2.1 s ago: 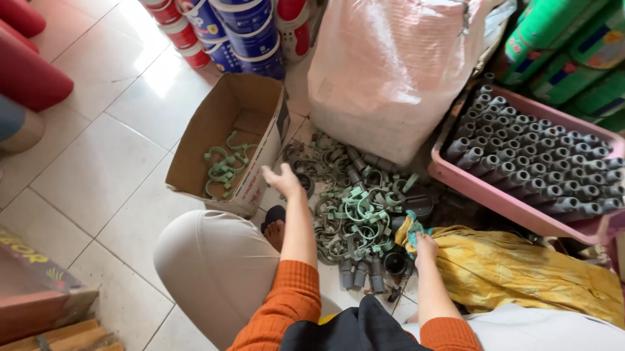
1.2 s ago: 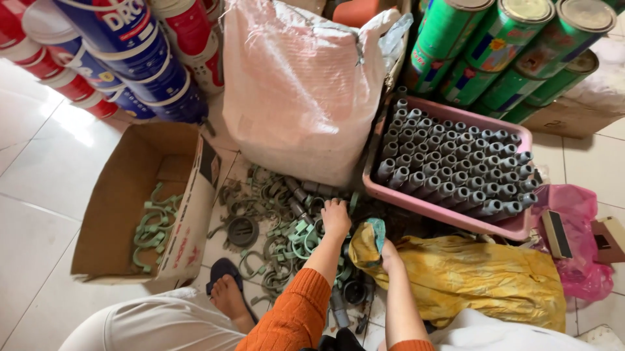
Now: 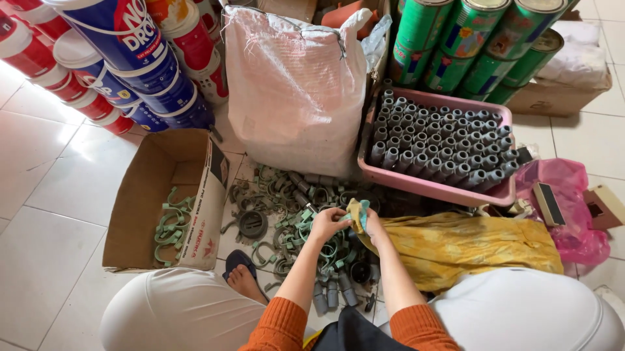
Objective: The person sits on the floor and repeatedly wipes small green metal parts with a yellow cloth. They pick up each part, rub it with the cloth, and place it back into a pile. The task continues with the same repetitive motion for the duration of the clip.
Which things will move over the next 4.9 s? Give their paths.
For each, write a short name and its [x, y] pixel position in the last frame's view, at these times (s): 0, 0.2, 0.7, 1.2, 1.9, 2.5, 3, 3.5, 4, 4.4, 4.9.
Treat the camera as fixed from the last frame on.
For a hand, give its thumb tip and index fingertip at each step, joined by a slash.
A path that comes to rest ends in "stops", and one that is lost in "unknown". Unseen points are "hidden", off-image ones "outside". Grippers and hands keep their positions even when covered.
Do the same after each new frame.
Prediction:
green pipe clamp: [346, 216] [345, 224] [339, 228] [345, 223] [350, 227] [342, 227] [346, 226] [338, 225] [346, 218] [344, 219] [340, 221]
left hand: [351, 222]/[345, 214] [351, 233]/[336, 238] [343, 231]/[340, 230] [342, 227]/[342, 226] [356, 237]/[353, 230] [345, 240]/[342, 231] [347, 236]/[344, 230] [335, 232]/[336, 217] [347, 227]/[339, 218] [350, 234]/[341, 224] [341, 230]/[337, 219]
right hand: [353, 210]/[351, 209] [354, 227]/[352, 225] [349, 226]/[346, 219] [354, 225]/[352, 220] [356, 217]/[353, 219] [352, 220]/[350, 220] [363, 217]/[361, 214] [349, 230]/[348, 228] [347, 221]/[350, 218] [356, 213]/[356, 217] [339, 227]/[340, 221]

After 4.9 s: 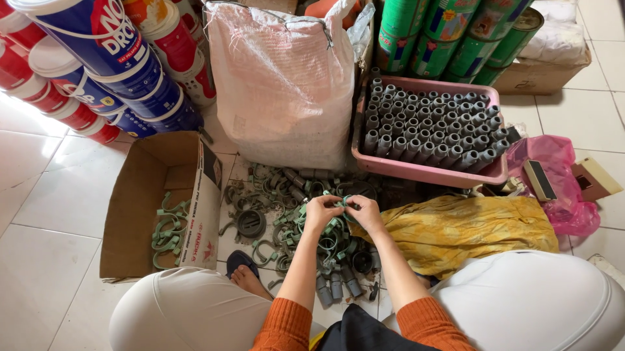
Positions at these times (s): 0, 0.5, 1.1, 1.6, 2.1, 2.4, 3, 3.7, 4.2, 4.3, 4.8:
left hand: [344, 210]/[340, 200] [346, 208]/[340, 199] [342, 205]/[337, 201] [343, 207]/[336, 202] [360, 223]/[352, 212] [351, 213]/[346, 209] [352, 222]/[350, 210] [356, 223]/[352, 217] [357, 224]/[351, 221] [355, 223]/[350, 219] [350, 225]/[347, 221]
right hand: [343, 208]/[343, 203] [351, 202]/[351, 198] [346, 200]/[344, 197] [345, 196]/[344, 203] [357, 198]/[355, 203] [347, 199]/[349, 199] [373, 195]/[370, 197] [365, 190]/[360, 192] [349, 204]/[345, 195] [353, 203]/[349, 196] [355, 201]/[356, 196]

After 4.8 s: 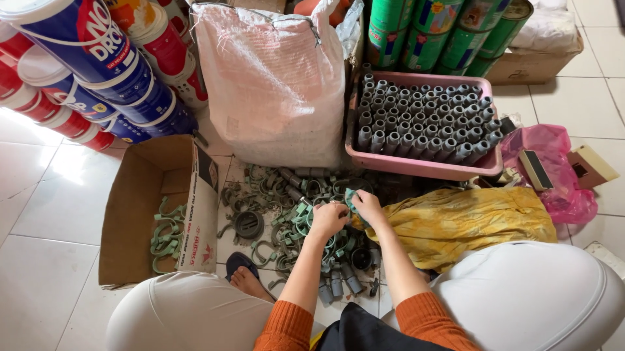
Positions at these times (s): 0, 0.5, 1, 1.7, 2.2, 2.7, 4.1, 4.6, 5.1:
green pipe clamp: [347, 202] [352, 201] [349, 194] [340, 189] [328, 185] [346, 195] [333, 203] [265, 203] [147, 235]
left hand: [348, 220]/[346, 216] [349, 216]/[346, 212] [346, 213]/[343, 210] [331, 188]/[326, 195] [338, 201]/[331, 194] [342, 212]/[338, 198] [336, 204]/[328, 216] [273, 204]/[264, 205] [239, 202]/[233, 203]
right hand: [353, 196]/[354, 191] [355, 192]/[351, 196] [354, 180]/[348, 196] [333, 207]/[338, 209] [342, 196]/[342, 201] [336, 201]/[340, 200] [381, 207]/[381, 216] [373, 214]/[378, 212] [372, 193]/[373, 193]

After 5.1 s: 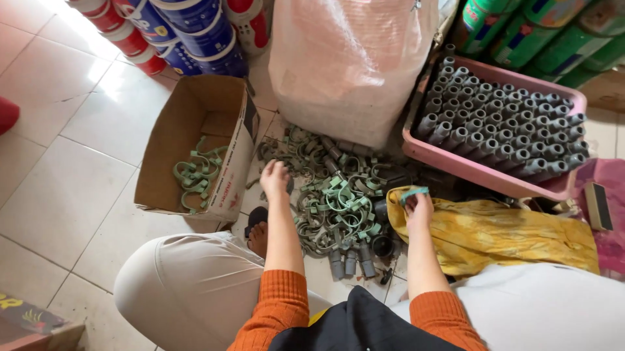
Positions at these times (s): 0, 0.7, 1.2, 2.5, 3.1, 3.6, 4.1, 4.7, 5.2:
yellow cloth with teal corner: [490, 235] [497, 236] [502, 234] [503, 234] [503, 236] stops
green pipe clamp: hidden hidden hidden [384, 184] [384, 183] [378, 181] [384, 184] [364, 179] [381, 177]
left hand: [281, 162]/[274, 162] [369, 222]/[380, 208] [374, 209]/[381, 202] [388, 185]/[379, 180] [386, 185]/[380, 177] [376, 180]/[372, 160] [386, 180]/[382, 186] [376, 184]/[372, 177] [383, 195]/[380, 180]
right hand: [415, 188]/[416, 188] [424, 201]/[428, 198] [430, 182]/[431, 179] [401, 180]/[399, 177] [405, 182]/[401, 181] [393, 186]/[395, 183] [391, 182]/[390, 178] [394, 189]/[395, 184] [379, 192]/[384, 187]

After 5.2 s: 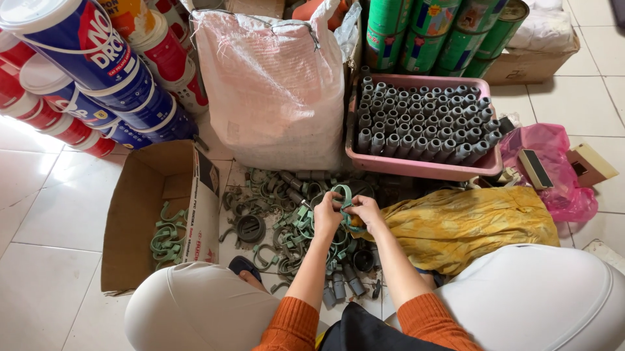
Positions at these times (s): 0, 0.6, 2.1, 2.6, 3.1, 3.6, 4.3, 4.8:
green pipe clamp: [341, 196] [348, 202] [359, 205] [353, 200] [349, 195] [356, 201] [358, 215] [358, 205]
left hand: [346, 213]/[340, 200] [347, 216]/[344, 200] [359, 225]/[360, 211] [358, 215]/[356, 206] [353, 211]/[350, 203] [364, 221]/[358, 214] [360, 227]/[351, 226] [360, 223]/[354, 220]
right hand: [344, 210]/[348, 204] [343, 207]/[347, 203] [363, 191]/[361, 198] [357, 193]/[356, 197] [357, 199]/[355, 195] [355, 191]/[355, 188] [371, 202]/[369, 192] [357, 199]/[360, 195]

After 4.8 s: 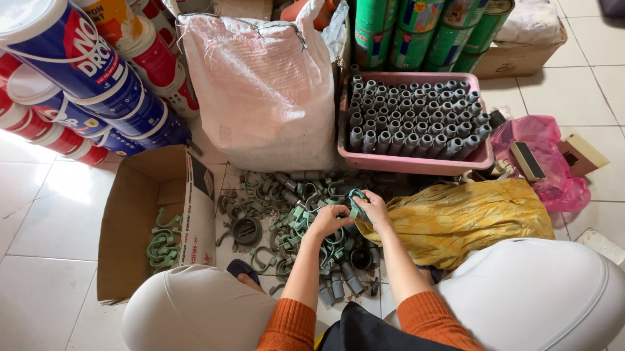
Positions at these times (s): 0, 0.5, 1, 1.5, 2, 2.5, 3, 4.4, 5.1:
yellow cloth with teal corner: [458, 216] [459, 217] [458, 216] [458, 216] [459, 218] [460, 219] [458, 220] [454, 221] [442, 219]
green pipe clamp: [353, 204] [353, 201] [354, 209] [356, 198] [340, 203] [344, 207] [350, 203] [344, 206] [243, 201]
left hand: [355, 221]/[349, 219] [351, 213]/[348, 210] [354, 222]/[351, 217] [353, 204]/[353, 205] [333, 207]/[335, 204] [337, 208]/[338, 210] [341, 203]/[343, 205] [336, 214]/[338, 204] [251, 208]/[243, 209]
right hand: [351, 197]/[354, 194] [365, 188]/[364, 185] [360, 200]/[363, 197] [361, 193]/[360, 189] [374, 196]/[372, 187] [376, 187]/[373, 180] [348, 205]/[352, 198] [368, 191]/[364, 192] [359, 197]/[360, 198]

